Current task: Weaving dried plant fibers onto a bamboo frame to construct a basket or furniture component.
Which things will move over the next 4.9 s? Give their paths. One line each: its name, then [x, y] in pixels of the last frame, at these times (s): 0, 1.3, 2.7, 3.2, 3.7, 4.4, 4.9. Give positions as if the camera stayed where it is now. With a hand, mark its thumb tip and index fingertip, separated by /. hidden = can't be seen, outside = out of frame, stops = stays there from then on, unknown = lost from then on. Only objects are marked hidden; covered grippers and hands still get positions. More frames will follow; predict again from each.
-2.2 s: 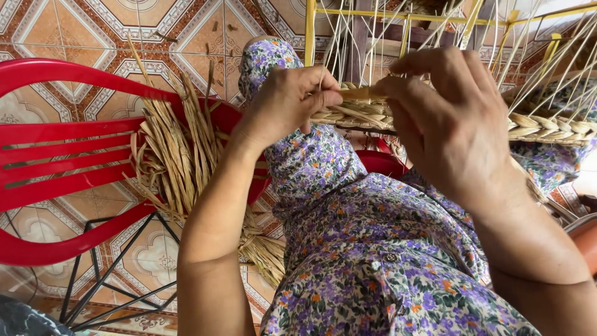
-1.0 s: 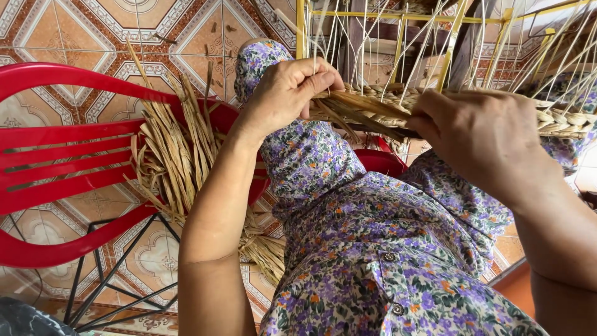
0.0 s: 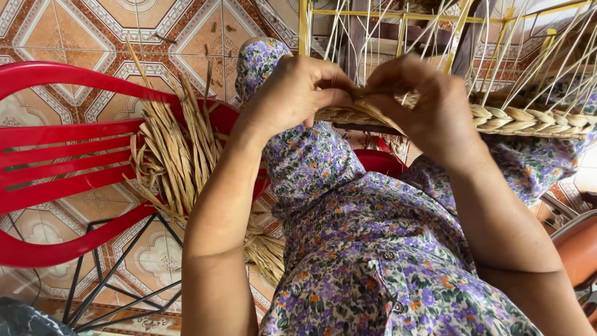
woven basket with yellow frame: [448, 77] [448, 73] [436, 68] [436, 68] [445, 73] stops
short dried fiber strand: [373, 105] [365, 139] stops
long dried fiber strand: hidden hidden hidden hidden [179, 124] [338, 86] [210, 181]
left hand: [349, 98]/[355, 91] [317, 65]/[327, 51] [191, 135]/[189, 130] [184, 117]/[183, 116] [197, 131]/[192, 132] [312, 105]/[308, 111] [167, 117]/[169, 118]
right hand: [371, 99]/[372, 81] [376, 108]/[382, 99] [591, 97]/[577, 131] outside/[587, 108] [561, 89]/[554, 87] [366, 102]/[358, 70] outside

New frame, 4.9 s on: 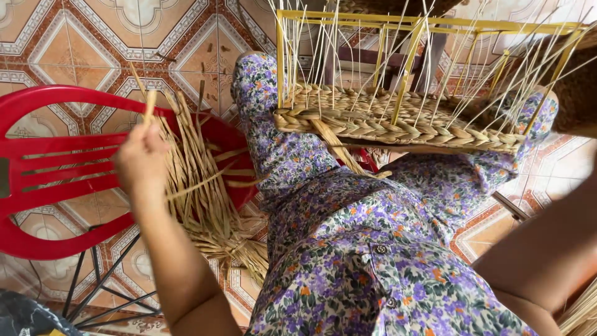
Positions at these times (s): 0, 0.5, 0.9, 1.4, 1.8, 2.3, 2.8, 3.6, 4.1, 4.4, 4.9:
woven basket with yellow frame: [410, 93] [405, 88] [409, 82] [408, 83] [406, 85] [412, 84] stops
short dried fiber strand: [340, 149] [340, 149] [340, 149] [340, 149] [323, 128] [383, 67] [430, 57] [440, 110] [458, 111] stops
long dried fiber strand: [191, 187] [460, 182] [466, 135] [465, 136] [463, 138] [493, 142] [480, 153] [478, 146] [472, 156] [481, 137] [462, 86]
left hand: [154, 126]/[156, 127] [315, 117]/[312, 109] [319, 103]/[313, 101] [320, 124]/[322, 101] [326, 99]/[318, 93] [335, 109]/[327, 111] [324, 95]/[326, 96] [334, 97]/[335, 81] [341, 89]/[336, 85] [357, 115]/[358, 111] [340, 102]/[337, 98]
right hand: outside/[593, 97] [536, 183]/[531, 178] [347, 107]/[350, 104] [327, 113]/[335, 108] [329, 148]/[340, 140] [358, 124]/[358, 119] [378, 95]/[369, 101] [352, 136]/[372, 123] [356, 126]/[370, 133] [368, 110]/[377, 108] [343, 122]/[354, 109]

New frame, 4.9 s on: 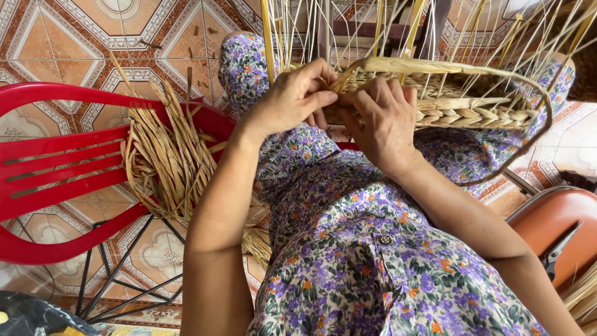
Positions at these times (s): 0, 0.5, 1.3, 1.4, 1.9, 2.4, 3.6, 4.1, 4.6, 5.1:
long dried fiber strand: [466, 69] [478, 94] [477, 71] [477, 90] [504, 140] [497, 130] [499, 143] [499, 143] [497, 150] [503, 144]
left hand: [333, 92]/[330, 88] [342, 101]/[342, 96] [343, 89]/[343, 90] [346, 92]/[343, 93] [350, 95]/[351, 94] [343, 91]/[349, 86] [349, 93]/[351, 93] [370, 101]/[372, 100] [371, 90]/[365, 69] [371, 91]/[374, 93]
right hand: [337, 114]/[349, 99] [377, 94]/[367, 84] [440, 105]/[447, 53] [452, 117]/[454, 79] [420, 137]/[412, 123] [387, 112]/[393, 106] [394, 79]/[385, 73] [426, 106]/[438, 102] [392, 141]/[403, 127] [393, 141]/[401, 135]

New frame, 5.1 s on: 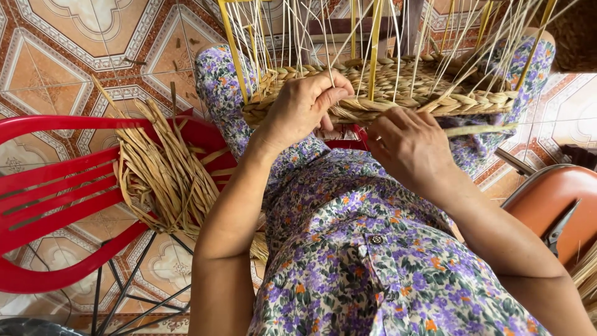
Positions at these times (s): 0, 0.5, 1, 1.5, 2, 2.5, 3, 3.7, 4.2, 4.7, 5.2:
woven basket with yellow frame: [381, 61] [379, 63] [382, 62] [379, 63] [382, 63] [379, 60] [383, 61] [380, 67] [384, 72] [372, 70] [365, 76]
long dried fiber strand: [476, 130] [474, 128] [464, 66] [468, 51] [521, 94] [499, 102] [499, 102] [499, 102] [499, 102] [499, 102] hidden
left hand: [343, 91]/[347, 92] [341, 84]/[344, 88] [353, 97]/[345, 101] [348, 92]/[350, 91] [351, 82]/[353, 90] [354, 81]/[349, 70] [363, 106]/[353, 103] [359, 92]/[363, 89] [354, 98]/[357, 95] [286, 107]/[286, 93] [256, 120]/[248, 102]
right hand: [372, 138]/[379, 130] [368, 133]/[379, 117] [370, 117]/[371, 109] [412, 90]/[400, 88] [410, 106]/[423, 105] [375, 159]/[384, 150] [378, 99]/[384, 82] [394, 72]/[393, 67] [402, 97]/[403, 96] [431, 101]/[426, 101] [491, 94]/[492, 81]

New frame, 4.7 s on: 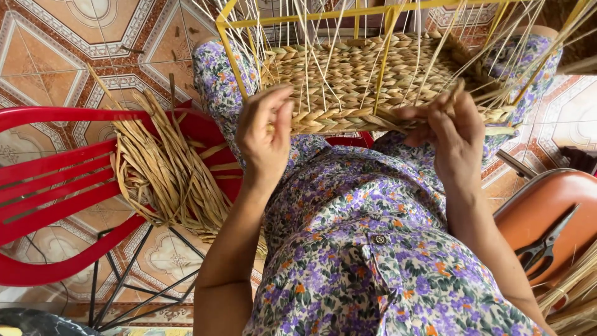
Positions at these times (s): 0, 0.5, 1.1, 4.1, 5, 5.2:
pale dried fiber strand: hidden hidden [163, 137] hidden [479, 125] [482, 127]
left hand: [291, 101]/[292, 87] [259, 114]/[251, 94] [172, 143]/[166, 145] [367, 95]/[364, 94] [358, 89]/[358, 100] [359, 86]/[359, 102]
right hand: [442, 103]/[437, 103] [504, 99]/[505, 85] [492, 100]/[501, 82] [515, 177]/[524, 164] [380, 94]/[385, 94] [379, 96]/[381, 94]

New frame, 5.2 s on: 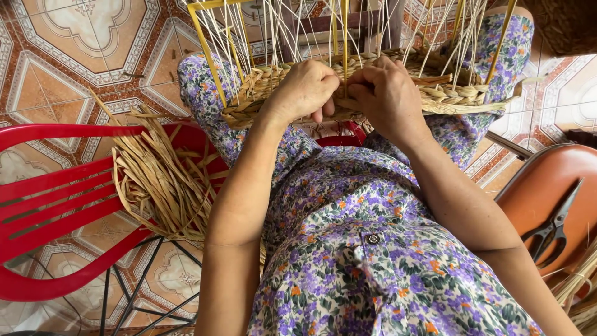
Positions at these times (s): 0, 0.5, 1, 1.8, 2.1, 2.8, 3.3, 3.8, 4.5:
woven basket with yellow frame: [356, 61] [356, 61] [348, 54] [346, 55] [344, 56] [345, 54] [348, 57] [346, 60] [348, 55]
pale dried fiber strand: [457, 106] [466, 106] [462, 64] [447, 28] [409, 88] [435, 96] [520, 102] [450, 59] [424, 89]
left hand: [334, 80]/[336, 96] [336, 99]/[338, 80] [354, 84]/[351, 80] [357, 85]/[353, 84] [361, 94]/[366, 87] [357, 88]/[363, 88] [371, 101]/[370, 98] [358, 102]/[358, 92] [376, 99]/[380, 91]
right hand: [354, 88]/[356, 86] [376, 120]/[384, 109] [428, 149]/[431, 134] [415, 103]/[397, 103] [421, 97]/[430, 73] [380, 140]/[397, 123] [393, 109]/[404, 98] [369, 85]/[378, 66] [438, 98]/[447, 68]

